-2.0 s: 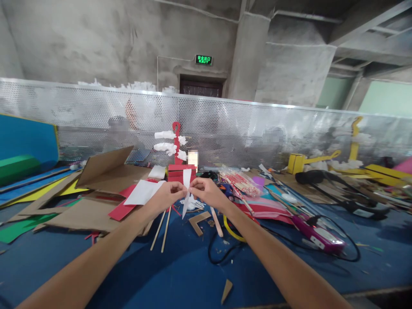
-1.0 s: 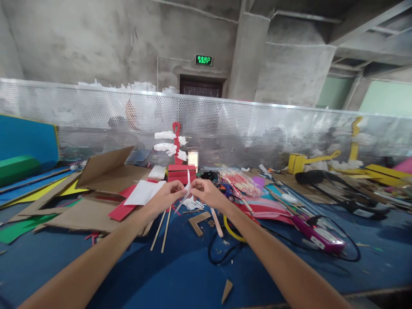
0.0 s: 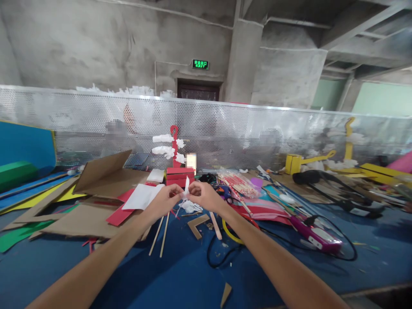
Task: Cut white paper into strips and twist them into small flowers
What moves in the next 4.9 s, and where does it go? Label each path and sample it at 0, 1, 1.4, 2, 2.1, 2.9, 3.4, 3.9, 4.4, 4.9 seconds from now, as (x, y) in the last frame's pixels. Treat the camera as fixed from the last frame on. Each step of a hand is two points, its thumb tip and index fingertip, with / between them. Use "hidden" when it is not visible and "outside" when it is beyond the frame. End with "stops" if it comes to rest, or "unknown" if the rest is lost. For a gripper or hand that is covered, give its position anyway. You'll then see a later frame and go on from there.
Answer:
white paper strip: (185, 193) (174, 187) (166, 181) (174, 198) (184, 210) (185, 237) stops
white paper strip: (186, 191) (180, 188) (183, 187) (206, 173) (205, 176) (191, 202) stops
left hand: (184, 195)/(184, 197) (168, 186)/(168, 187) (164, 178)/(161, 180) (183, 194)/(179, 198) (190, 211)/(185, 215) (191, 219)/(191, 213) (185, 200)/(184, 199) (187, 203)/(185, 205) (188, 202)/(183, 206) (187, 204)/(181, 208)
right hand: (187, 197)/(189, 195) (191, 195)/(193, 196) (197, 188)/(198, 189) (207, 174)/(208, 175) (205, 175)/(206, 174) (191, 204)/(189, 200) (191, 206)/(190, 202) (190, 203)/(191, 200) (190, 209)/(185, 203) (189, 205)/(186, 205)

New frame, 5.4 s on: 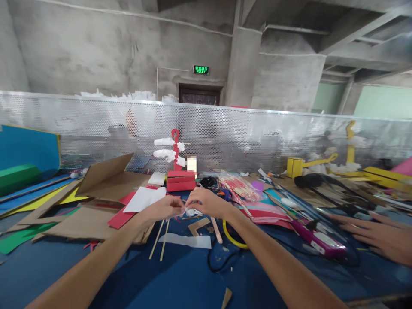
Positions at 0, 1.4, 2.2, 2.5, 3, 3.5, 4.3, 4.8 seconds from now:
white paper strip: (187, 208) (191, 202) (192, 199) (192, 197) (193, 194) (193, 191) (183, 199) (183, 202)
left hand: (186, 210)/(182, 214) (190, 209)/(187, 205) (191, 208)/(187, 200) (191, 208)/(187, 200) (190, 206)/(189, 199) (188, 201)/(193, 196) (184, 193)/(185, 191) (184, 193)/(184, 192)
right hand: (188, 208)/(186, 210) (191, 197)/(190, 197) (192, 195)/(191, 195) (191, 194)/(193, 196) (191, 192)/(193, 194) (191, 191)/(192, 191) (186, 199)/(187, 204) (187, 202)/(186, 204)

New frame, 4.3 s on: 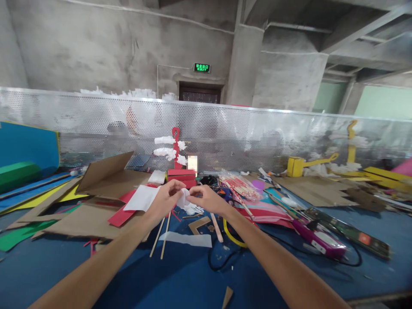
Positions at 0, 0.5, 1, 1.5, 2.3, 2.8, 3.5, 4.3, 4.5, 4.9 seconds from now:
left hand: (185, 191)/(185, 189) (185, 192)/(185, 191) (184, 192)/(184, 191) (185, 195)/(188, 193) (183, 195)/(186, 194) (185, 197)/(186, 199) stops
right hand: (187, 198)/(188, 203) (188, 200)/(186, 203) (186, 200)/(189, 203) (188, 201)/(192, 205) (188, 202)/(190, 204) (190, 199)/(188, 201) (188, 201)/(187, 200) (189, 195)/(187, 195) (190, 194)/(189, 195) (192, 191)/(192, 199)

